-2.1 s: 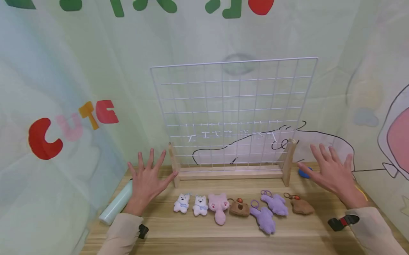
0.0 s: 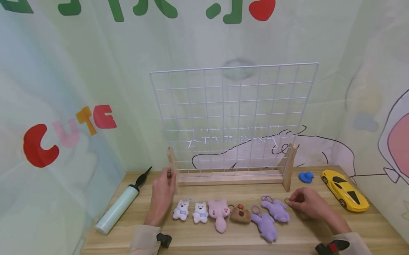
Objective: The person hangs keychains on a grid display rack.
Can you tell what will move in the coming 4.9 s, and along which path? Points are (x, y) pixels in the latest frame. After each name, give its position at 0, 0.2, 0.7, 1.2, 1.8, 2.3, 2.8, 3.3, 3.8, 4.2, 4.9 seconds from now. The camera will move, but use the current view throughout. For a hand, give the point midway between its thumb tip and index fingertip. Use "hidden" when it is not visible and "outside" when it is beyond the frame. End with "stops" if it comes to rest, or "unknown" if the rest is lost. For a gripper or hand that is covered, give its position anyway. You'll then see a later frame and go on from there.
brown capybara plush keychain: hidden hidden (290, 203) (278, 184) (271, 168) (274, 159) (271, 157) (271, 161) stops
right hand: (280, 201) (279, 202) (275, 187) (271, 166) (267, 153) (269, 151) (270, 150) (264, 180) (259, 199) (259, 199) (256, 201)

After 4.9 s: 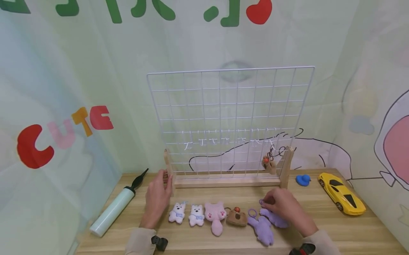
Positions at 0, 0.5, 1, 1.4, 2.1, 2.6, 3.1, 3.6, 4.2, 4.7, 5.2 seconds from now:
purple plush keychain: (275, 217) (273, 216) (267, 202) (262, 184) (259, 172) (258, 162) (257, 162) (254, 154) stops
right hand: (253, 203) (256, 200) (255, 187) (257, 176) (256, 158) (256, 147) (255, 148) (253, 161) (245, 196) (245, 209) (247, 210)

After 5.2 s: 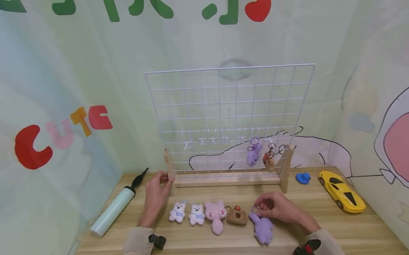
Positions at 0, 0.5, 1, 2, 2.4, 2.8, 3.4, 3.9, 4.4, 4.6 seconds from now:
purple plush keychain: (263, 228) (261, 226) (259, 221) (245, 167) (242, 159) (242, 157) (241, 156) stops
right hand: (247, 209) (248, 207) (246, 199) (245, 153) (240, 144) (238, 142) (241, 145) (237, 174) (228, 196) (230, 201)

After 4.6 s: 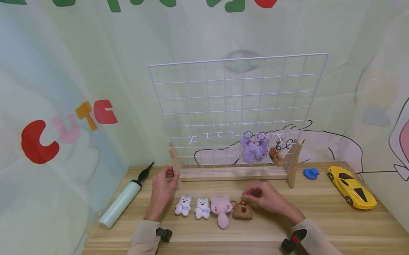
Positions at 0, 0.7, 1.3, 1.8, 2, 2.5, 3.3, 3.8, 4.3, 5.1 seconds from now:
brown capybara plush keychain: (242, 211) (242, 211) (242, 212) (242, 211) (242, 211) (241, 208) (230, 173) (230, 161) (231, 156) (230, 154)
right hand: (235, 196) (235, 201) (231, 199) (234, 197) (234, 192) (225, 190) (227, 160) (229, 150) (229, 142) (227, 138)

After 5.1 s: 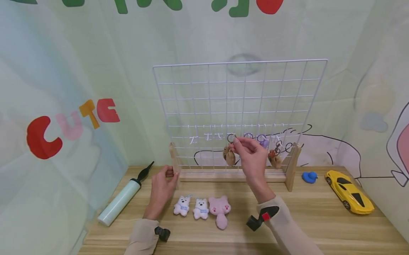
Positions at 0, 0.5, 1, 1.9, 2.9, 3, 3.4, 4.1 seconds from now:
pink plush keychain: (220, 209) (220, 209) (220, 209) (220, 209) (223, 210) (223, 207) (226, 207) (222, 200)
right hand: (227, 139) (231, 141) (224, 170) (214, 199) (221, 200) (222, 198) (221, 195) (220, 188)

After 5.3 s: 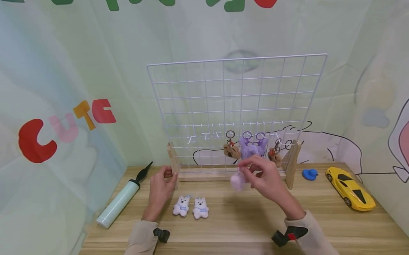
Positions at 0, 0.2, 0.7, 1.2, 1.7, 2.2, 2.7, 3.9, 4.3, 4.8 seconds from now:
pink plush keychain: (239, 181) (238, 183) (234, 180) (225, 170) (218, 155) (216, 149) (217, 150) stops
right hand: (231, 168) (231, 168) (227, 164) (216, 155) (212, 141) (209, 138) (211, 138) (219, 150) (207, 176) (200, 198)

